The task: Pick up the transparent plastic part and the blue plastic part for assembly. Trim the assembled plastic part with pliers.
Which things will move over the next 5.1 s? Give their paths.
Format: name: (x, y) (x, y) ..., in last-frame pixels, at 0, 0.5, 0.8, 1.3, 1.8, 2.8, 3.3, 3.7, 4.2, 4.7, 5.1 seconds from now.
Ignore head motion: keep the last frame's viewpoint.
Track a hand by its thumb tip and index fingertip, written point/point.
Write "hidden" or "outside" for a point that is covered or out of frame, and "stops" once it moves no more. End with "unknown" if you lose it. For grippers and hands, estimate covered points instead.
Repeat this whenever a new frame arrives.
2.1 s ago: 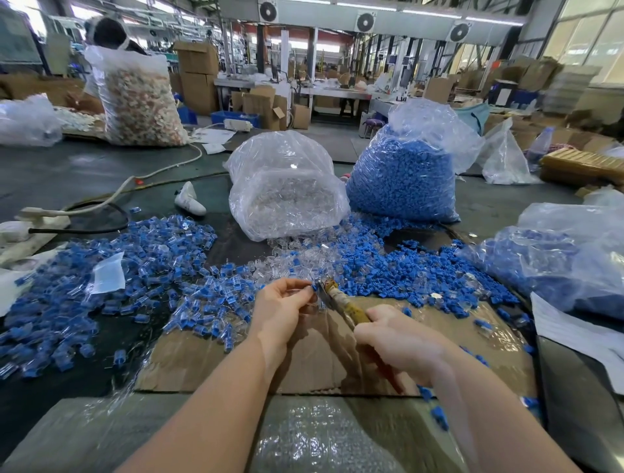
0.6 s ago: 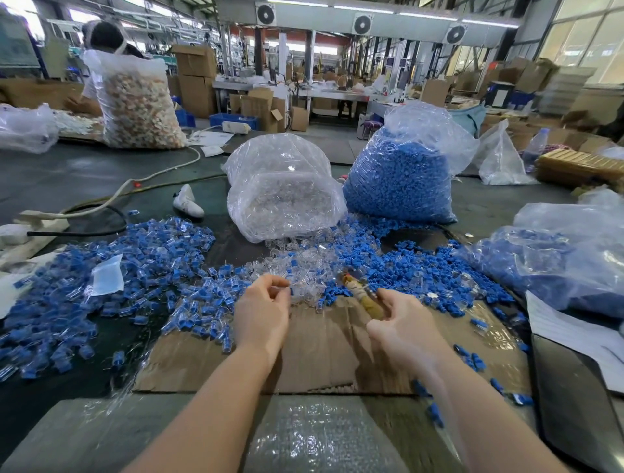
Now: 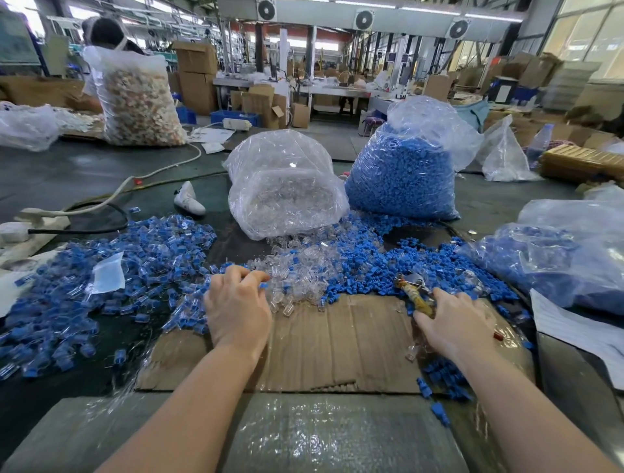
pliers with one taped and one red handle: (421, 299) (428, 308) (428, 308) (428, 308) (428, 308) (428, 308) (428, 308) (428, 308) (428, 308) (422, 299) (403, 283)
small blue plastic part: hidden hidden (331, 299) (336, 311) (338, 315) (332, 314) (331, 315) (331, 316) (329, 316) (330, 315) (324, 299)
small transparent plastic part: hidden hidden hidden (322, 310) (327, 315) (328, 315) (328, 312) (328, 313) (327, 313) (327, 312) (321, 297)
left hand: (263, 285)/(264, 270) (330, 304)/(327, 281) (323, 308)/(324, 301) (328, 308)/(330, 293) (332, 314)/(333, 310) (326, 316)/(328, 311) (325, 312)/(331, 304) (326, 314)/(331, 309) (326, 314)/(328, 309) (325, 313)/(328, 308) (319, 303)/(321, 297)
right hand: (414, 309)/(433, 302) (371, 293)/(365, 272) (341, 296)/(329, 279) (335, 310)/(338, 306) (346, 314)/(336, 303) (331, 316)/(338, 325) (326, 320)/(325, 304) (327, 319)/(325, 306) (397, 297)/(418, 286) (417, 315)/(439, 312) (393, 291)/(405, 297)

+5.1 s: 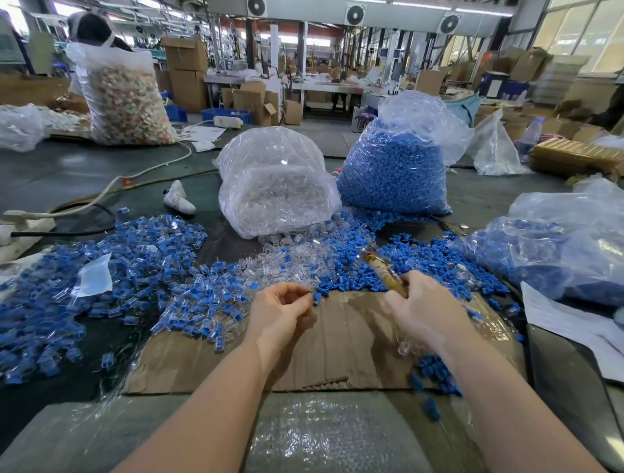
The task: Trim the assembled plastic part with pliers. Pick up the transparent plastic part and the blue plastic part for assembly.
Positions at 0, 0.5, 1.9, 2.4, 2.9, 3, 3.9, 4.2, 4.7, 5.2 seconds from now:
pliers with one taped and one red handle: (391, 279) (347, 308) (351, 311) (421, 294) (424, 293) (424, 293) (428, 305) stops
small blue plastic part: (316, 296) (309, 283) (308, 285) hidden hidden hidden hidden hidden hidden hidden
small transparent plastic part: (313, 295) (306, 282) (305, 284) hidden hidden hidden hidden hidden hidden hidden
left hand: (311, 301)/(313, 294) (303, 285)/(304, 282) (300, 285)/(302, 281) (230, 275)/(235, 267) (303, 294)/(309, 280) (315, 296)/(320, 277) (318, 308)/(320, 296) (316, 305)/(320, 292) (300, 303)/(303, 288) (312, 300)/(310, 290)
right hand: (385, 287)/(397, 292) (343, 323)/(343, 331) (348, 344)/(335, 325) (402, 302)/(432, 288) (409, 295)/(436, 282) (411, 294)/(436, 282) (326, 292)/(320, 286) (341, 298)/(330, 292) (343, 301)/(335, 293) (343, 303)/(335, 301)

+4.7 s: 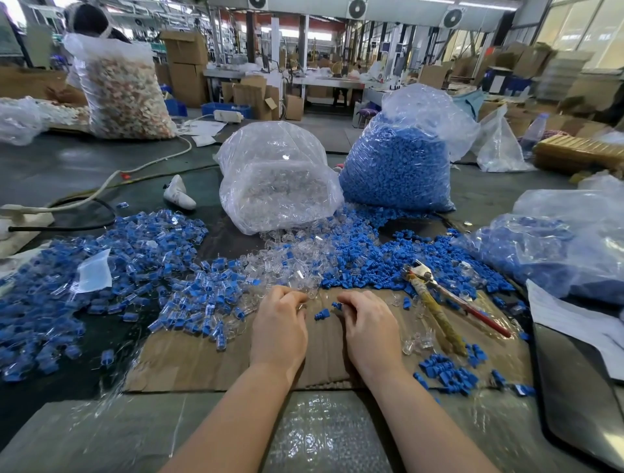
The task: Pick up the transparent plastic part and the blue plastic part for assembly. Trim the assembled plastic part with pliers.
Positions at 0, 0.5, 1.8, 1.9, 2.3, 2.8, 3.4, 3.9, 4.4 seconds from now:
pliers with one taped and one red handle: (432, 302) (432, 302) (432, 302) (432, 302) (432, 302) (432, 302) (426, 292) (423, 292) (370, 288)
small blue plastic part: (336, 305) (337, 308) (324, 312) (322, 310) (324, 310) (325, 310) (324, 307) (321, 306) (315, 288)
small transparent plastic part: hidden (313, 304) (321, 310) (319, 309) (320, 308) (322, 307) (321, 304) (318, 303) (311, 286)
left hand: (302, 300)/(306, 285) (314, 298)/(313, 287) (318, 311)/(322, 307) (317, 309)/(321, 306) (317, 307)/(320, 304) (321, 309)/(323, 303) (319, 307)/(320, 302) (316, 304)/(318, 301) (311, 289)/(311, 287)
right hand: (346, 299)/(337, 291) (347, 301)/(337, 298) (321, 318)/(326, 319) (322, 313)/(323, 310) (319, 312)/(319, 304) (318, 316)/(320, 305) (417, 298)/(457, 287) (428, 319)/(441, 303) (375, 318)/(374, 315)

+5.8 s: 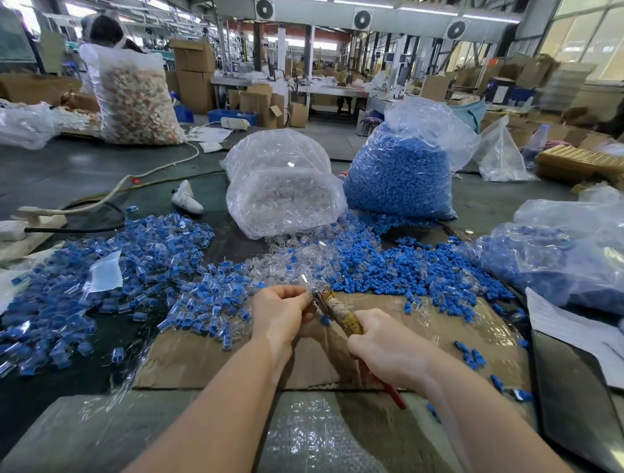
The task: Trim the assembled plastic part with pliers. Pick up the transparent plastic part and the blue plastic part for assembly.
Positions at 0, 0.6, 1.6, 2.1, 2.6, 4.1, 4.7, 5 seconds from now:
pliers with one taped and one red handle: (347, 321) (411, 292) (421, 287) (434, 310) stops
left hand: (307, 295)/(310, 292) (252, 285)/(255, 273) (320, 300)/(310, 265) (321, 301)/(309, 267) (322, 295)/(304, 260) (338, 310)/(333, 274) (321, 312)/(322, 298) (338, 332)/(334, 323)
right hand: (349, 336)/(348, 342) (405, 307)/(418, 293) (407, 289)/(429, 284) (347, 291)/(357, 264) (349, 292)/(360, 266) (359, 317)/(344, 276) (375, 320)/(351, 297) (363, 318)/(354, 311)

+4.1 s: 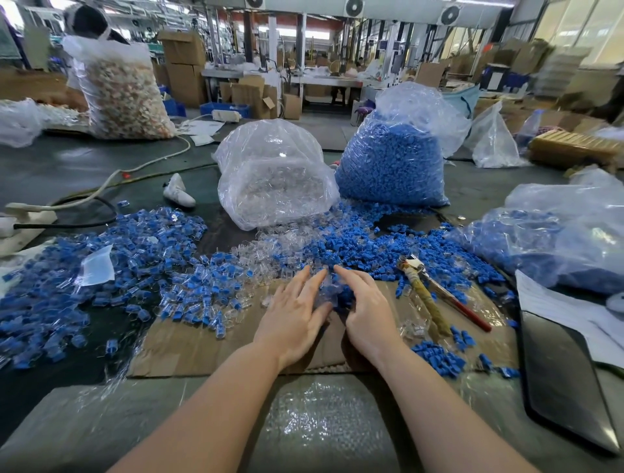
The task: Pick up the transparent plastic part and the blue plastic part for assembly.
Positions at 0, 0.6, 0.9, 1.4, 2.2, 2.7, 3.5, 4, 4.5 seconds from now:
small blue plastic part: hidden hidden hidden hidden hidden hidden (344, 298) (335, 298) (329, 300)
small transparent plastic part: hidden hidden hidden hidden hidden (295, 296) (320, 294) (323, 297) (325, 299)
left hand: (329, 297)/(325, 262) (313, 299)/(314, 285) (330, 318)/(326, 309) (324, 311)/(330, 299) (281, 299)/(283, 280) (298, 294)/(294, 288) (319, 298)/(323, 289) (320, 299)/(324, 296) (322, 300)/(327, 297)
right hand: (351, 303)/(335, 263) (366, 305)/(343, 284) (355, 304)/(346, 297) (347, 301)/(344, 289) (355, 299)/(342, 288) (339, 300)/(340, 306) (344, 295)/(342, 294) (333, 298)/(339, 307) (328, 303)/(335, 312)

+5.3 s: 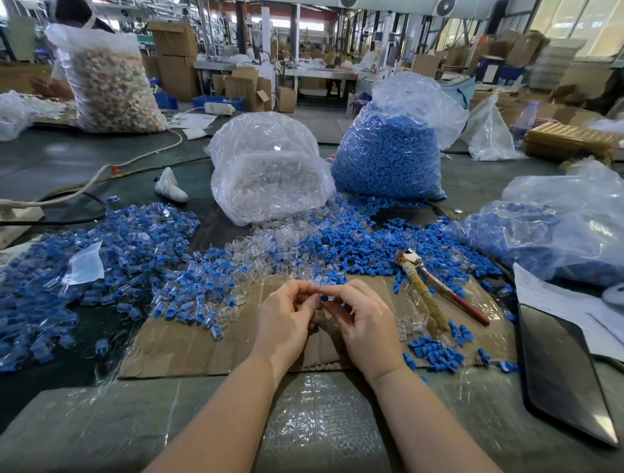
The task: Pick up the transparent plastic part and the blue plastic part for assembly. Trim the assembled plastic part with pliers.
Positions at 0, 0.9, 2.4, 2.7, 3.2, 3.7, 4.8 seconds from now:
pliers with one taped and one red handle: (424, 290) (424, 290) (416, 278) (414, 271) (346, 291) stops
small blue plastic part: (324, 297) (324, 298) (323, 294) (319, 289) (309, 269) stops
small transparent plastic part: (320, 295) (320, 296) (320, 292) (316, 287) (306, 268) stops
left hand: (317, 296)/(325, 292) (320, 298)/(325, 293) (320, 295)/(321, 291) (315, 291)/(318, 286) (304, 271)/(306, 270) stops
right hand: (326, 303)/(317, 288) (324, 301)/(321, 292) (415, 297)/(439, 288) (416, 288)/(434, 289) (351, 317)/(351, 318) (353, 319)/(357, 318) (336, 315)/(338, 315)

